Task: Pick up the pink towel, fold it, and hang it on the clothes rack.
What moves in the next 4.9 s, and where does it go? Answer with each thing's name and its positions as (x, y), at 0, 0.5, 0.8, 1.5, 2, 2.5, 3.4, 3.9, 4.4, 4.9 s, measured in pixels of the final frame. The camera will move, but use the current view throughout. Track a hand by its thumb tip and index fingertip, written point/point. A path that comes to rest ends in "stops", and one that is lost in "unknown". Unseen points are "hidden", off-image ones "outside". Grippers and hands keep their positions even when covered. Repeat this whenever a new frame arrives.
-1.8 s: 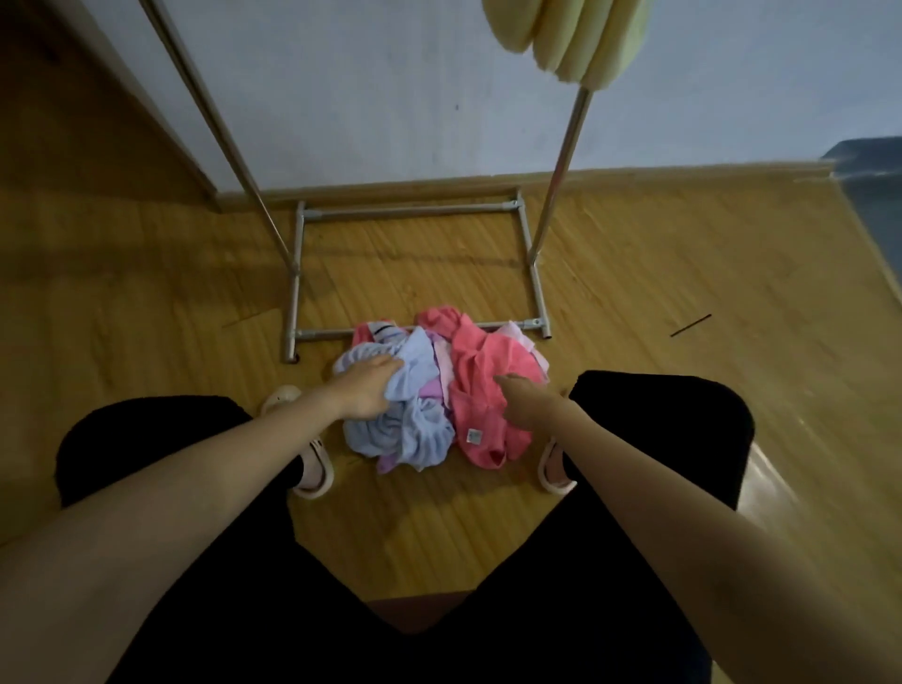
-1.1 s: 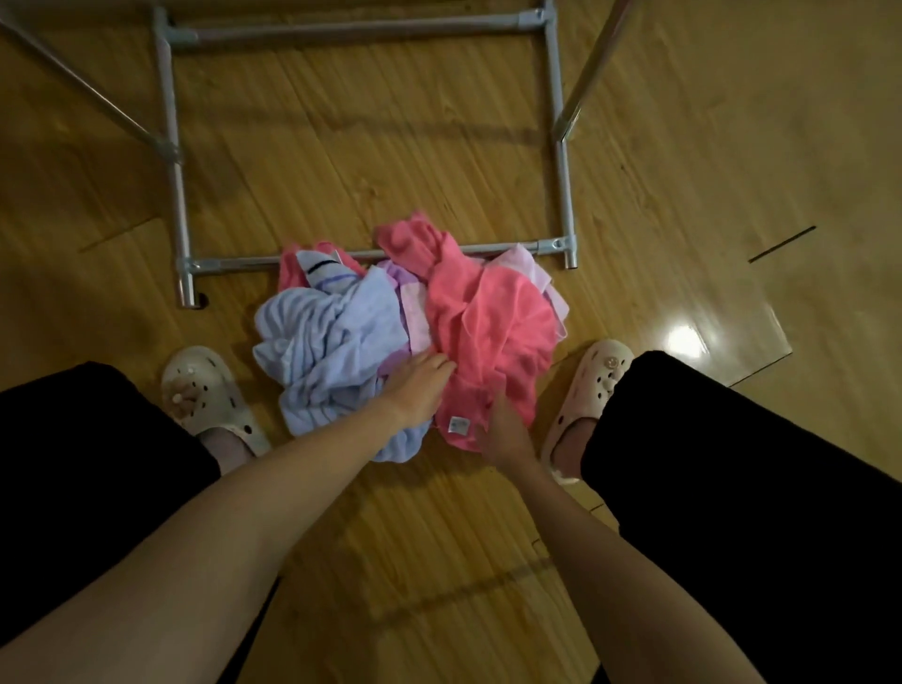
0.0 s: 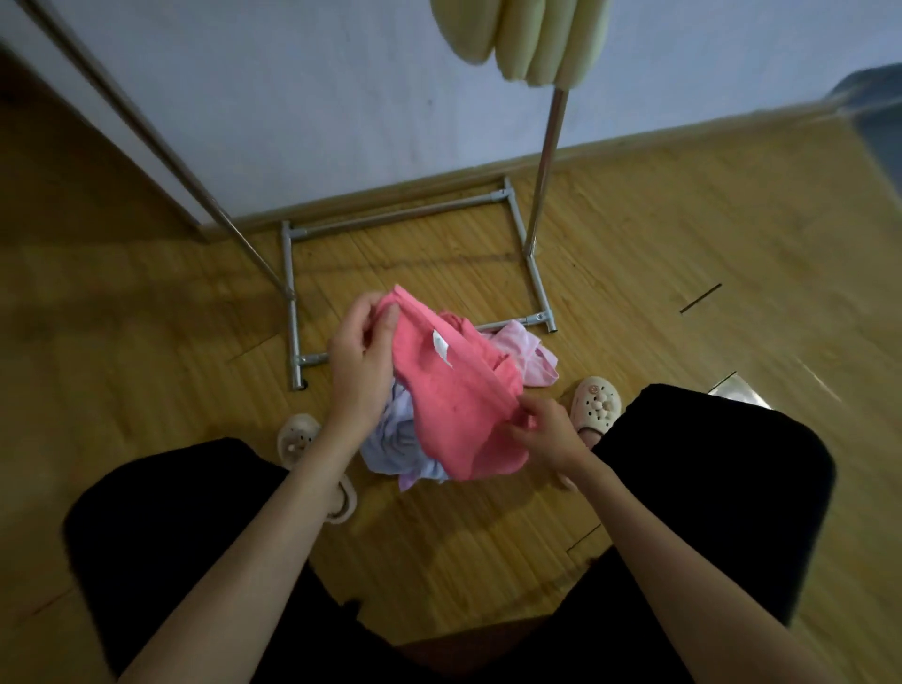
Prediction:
pink towel: (454, 395) (385, 363) (344, 373) (324, 372) (339, 362) (385, 401) (397, 415) (424, 406) (440, 417) (371, 309)
left hand: (397, 305)/(407, 314) (157, 175)/(169, 192) (248, 205)/(259, 222) (96, 139)/(65, 128) outside (173, 306)/(192, 318) (279, 376)/(353, 329) (331, 411)/(336, 347) (270, 397)/(267, 382) outside
right hand: (505, 428)/(514, 428) (530, 377)/(523, 391) (430, 373)/(422, 309) (317, 376)/(345, 354) (435, 383)/(454, 400) (444, 314)/(439, 322) (375, 368)/(337, 338) (412, 350)/(365, 329) (484, 323)/(456, 265) (556, 150)/(508, 132)

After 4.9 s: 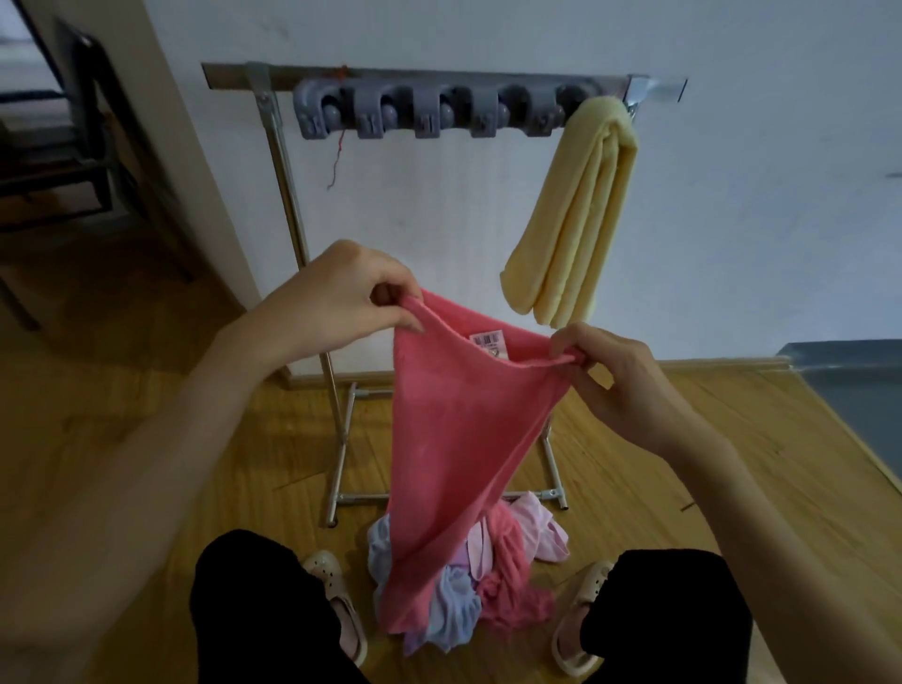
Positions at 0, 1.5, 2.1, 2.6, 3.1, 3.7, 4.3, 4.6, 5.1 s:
pink towel: (458, 430) (486, 483) (481, 502) (484, 500) (484, 493) (487, 470) (470, 432) (463, 421) (454, 415)
left hand: (423, 325)/(427, 312) (423, 389)/(417, 369) (436, 449)/(457, 467) (446, 412)/(460, 430) (524, 390)/(521, 385) (539, 351)/(516, 341) (465, 319)/(440, 238) (460, 294)/(459, 288) (467, 330)/(458, 275)
right hand: (563, 364)/(549, 358) (565, 349)/(575, 332) (536, 368)/(553, 346) (534, 377)/(547, 358) (519, 379)/(543, 368) (534, 369)/(548, 346) (517, 285)/(536, 259) (520, 291)/(521, 264) (501, 256)/(491, 257)

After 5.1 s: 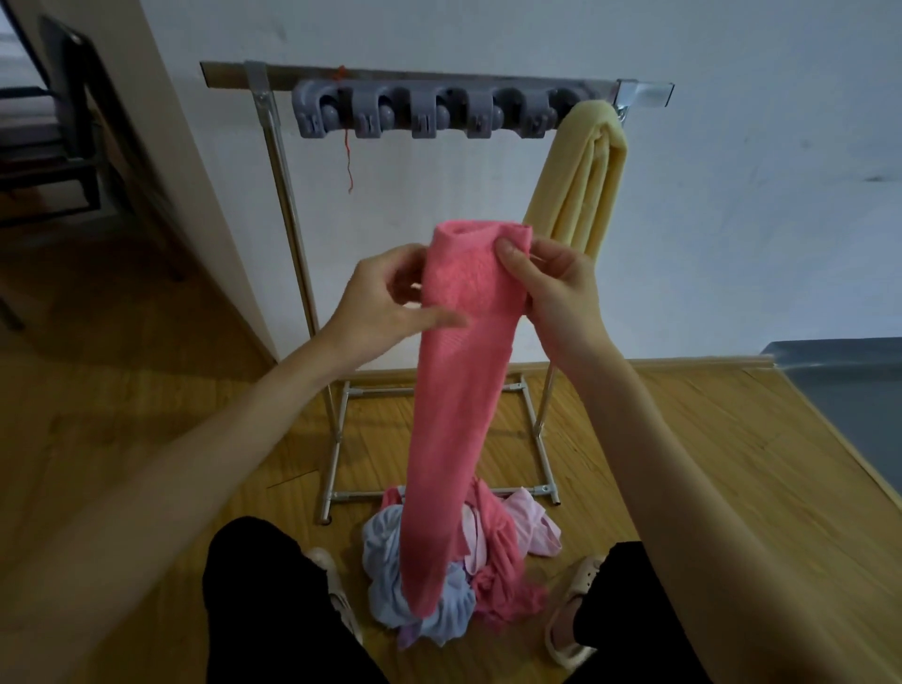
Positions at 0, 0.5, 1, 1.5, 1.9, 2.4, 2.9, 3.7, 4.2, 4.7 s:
pink towel: (454, 402) (455, 380) (466, 444) (457, 440) (453, 449) (527, 423) (537, 357) (531, 166) (534, 183) (529, 215)
left hand: (467, 319)/(457, 267) (452, 456)/(443, 444) (442, 407)/(449, 408) (488, 372)/(491, 395) (497, 374)/(499, 398) (498, 455)/(511, 421) (484, 299)/(489, 287) (487, 178)/(505, 144) (499, 97)/(527, 62) (506, 159)/(537, 113)
right hand: (499, 249)/(489, 250) (482, 233)/(472, 236) (588, 419)/(587, 411) (541, 482)/(541, 470) (500, 418)/(494, 414) (546, 350)/(532, 369) (588, 341)/(555, 325) (601, 159)/(564, 152) (584, 124)/(579, 101) (555, 174)/(549, 155)

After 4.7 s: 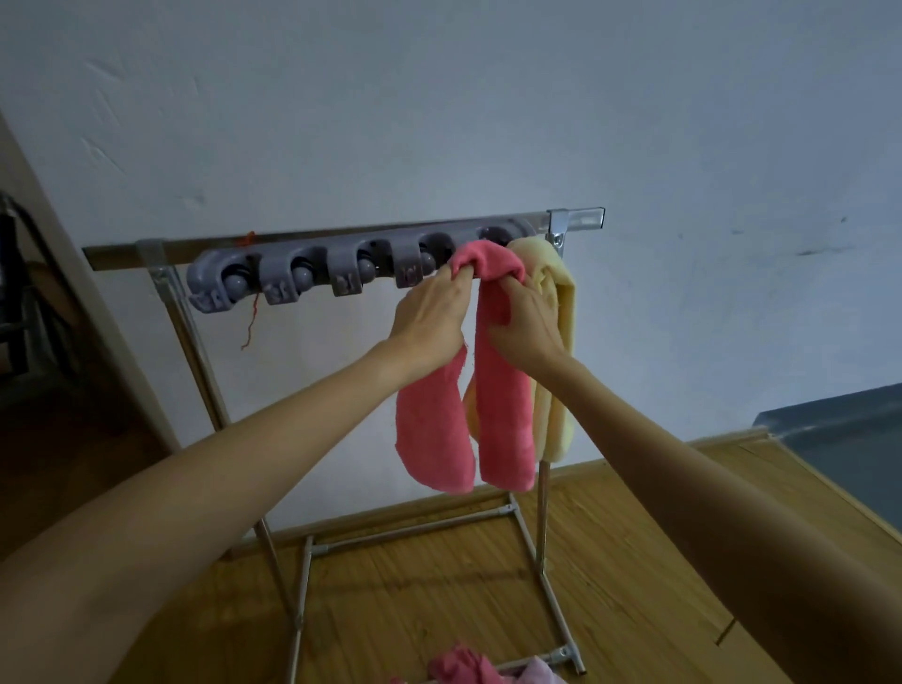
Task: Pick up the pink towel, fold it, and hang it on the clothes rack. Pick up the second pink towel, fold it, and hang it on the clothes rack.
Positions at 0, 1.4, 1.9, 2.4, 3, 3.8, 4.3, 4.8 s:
pink towel: (479, 367) (466, 421) (462, 475) hidden hidden hidden (451, 634) (451, 634)
pink towel: (465, 667) (465, 667) (465, 667) (465, 667) (508, 640) outside outside outside
left hand: (441, 312)/(468, 260) (472, 471)/(447, 445) (446, 511)/(447, 495) outside outside (418, 682)/(420, 679) (449, 677)/(456, 672) outside
right hand: (500, 319)/(491, 299) (496, 440)/(508, 434) (485, 482)/(492, 479) outside outside outside (516, 671)/(510, 663) (511, 614)/(496, 613)

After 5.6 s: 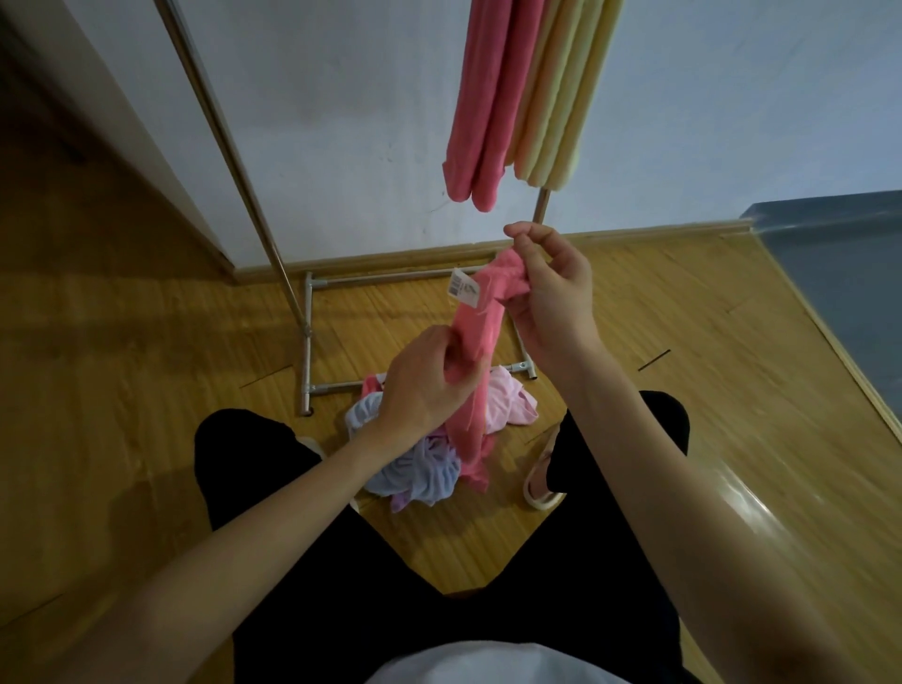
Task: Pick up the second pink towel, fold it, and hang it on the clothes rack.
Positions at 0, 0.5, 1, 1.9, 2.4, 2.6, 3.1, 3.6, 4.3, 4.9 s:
pink towel: (476, 353) (459, 380) (442, 374) (431, 380) (431, 366) (430, 365) (417, 358) (448, 334) (467, 338) (474, 354)
left hand: (491, 352)/(463, 354) (404, 335)/(421, 343) (389, 305)/(408, 303) (387, 289)/(411, 288) (391, 282)/(414, 285) (387, 272)/(410, 274) (330, 274)/(333, 287) (336, 202)/(338, 193) (398, 234)/(494, 220) (427, 301)/(449, 300)
right hand: (514, 241)/(503, 237) (553, 297)/(545, 293) (491, 376)/(495, 338) (454, 402)/(441, 379) (413, 369)/(436, 379) (433, 349)/(453, 371) (492, 309)/(480, 305) (533, 231)/(544, 227) (558, 186)/(548, 189) (510, 213)/(502, 212)

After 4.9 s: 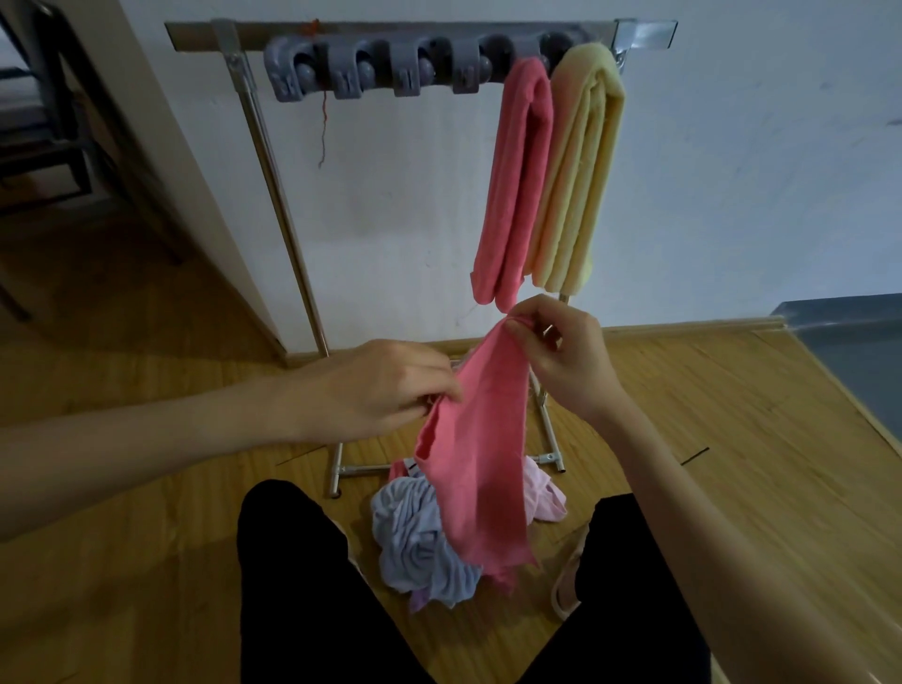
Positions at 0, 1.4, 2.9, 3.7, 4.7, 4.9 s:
pink towel: (482, 444) (458, 444) (490, 408) (480, 386) (477, 471) (471, 475)
left hand: (440, 398)/(460, 397) (461, 342)/(444, 344) (485, 291)/(478, 279) (460, 484)/(453, 480) (529, 418)/(520, 434) (511, 424)/(501, 437)
right hand: (514, 326)/(507, 325) (485, 356)/(483, 343) (524, 276)/(513, 258) (541, 270)/(527, 275) (530, 450)/(495, 420) (504, 458)/(495, 456)

